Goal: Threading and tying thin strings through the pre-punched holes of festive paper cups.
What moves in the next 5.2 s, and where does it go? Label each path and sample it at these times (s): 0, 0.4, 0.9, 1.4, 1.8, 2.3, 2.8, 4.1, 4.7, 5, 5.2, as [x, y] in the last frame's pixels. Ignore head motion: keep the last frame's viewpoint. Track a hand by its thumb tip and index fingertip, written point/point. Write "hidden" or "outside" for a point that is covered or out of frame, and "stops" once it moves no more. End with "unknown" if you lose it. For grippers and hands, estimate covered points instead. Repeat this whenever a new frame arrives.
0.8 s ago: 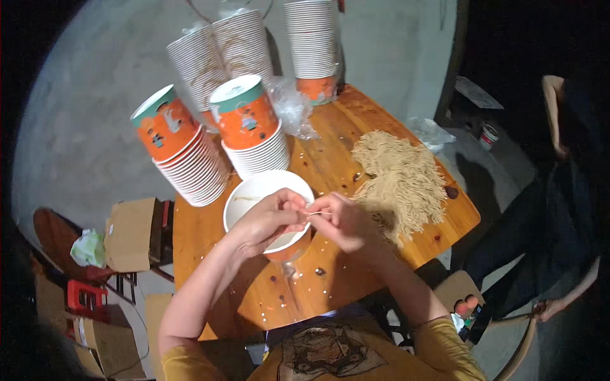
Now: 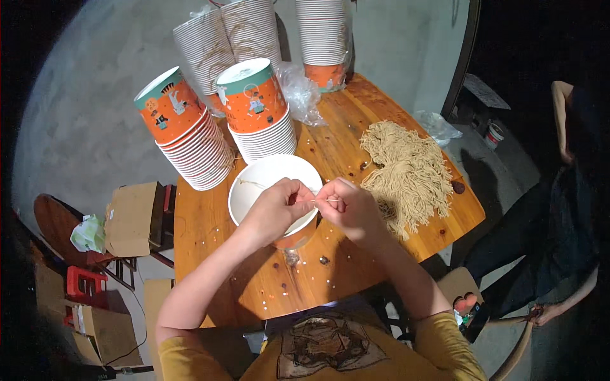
left hand: [311, 205]/[305, 204] [314, 209]/[307, 206] [310, 205]/[305, 202] [313, 207]/[311, 187] [312, 202]/[309, 189] [314, 207]/[308, 190] [314, 208]/[311, 191] [307, 200]/[306, 201] stops

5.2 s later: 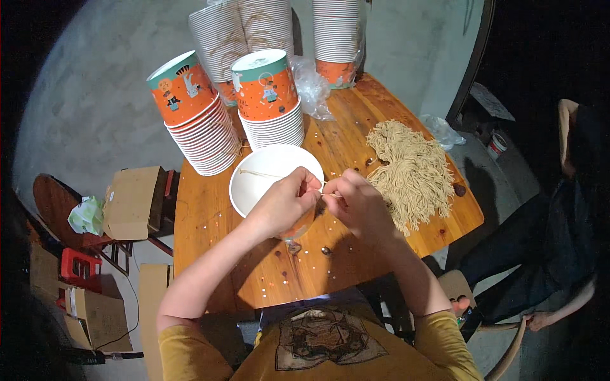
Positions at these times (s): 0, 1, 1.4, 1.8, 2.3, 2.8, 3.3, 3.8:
orange printed paper cup: [277, 190] [280, 192] [280, 193] [280, 194] [278, 195] [283, 197] [282, 233] [264, 232]
thin beige string: [320, 190] [323, 192] [324, 192] [321, 190] [318, 180] [319, 174] [311, 184] [278, 177]
left hand: [317, 194]/[312, 190] [317, 194]/[312, 193] [316, 192]/[309, 188] [310, 206]/[301, 198] [281, 238]/[279, 229] [259, 236]/[263, 229] [236, 211]/[241, 207] [220, 187]/[228, 190]
right hand: [328, 198]/[333, 189] [328, 199]/[333, 188] [331, 203]/[336, 198] [332, 214]/[337, 205] [336, 201]/[337, 194] [332, 185]/[328, 180] [354, 189]/[347, 174] [311, 255]/[301, 206]

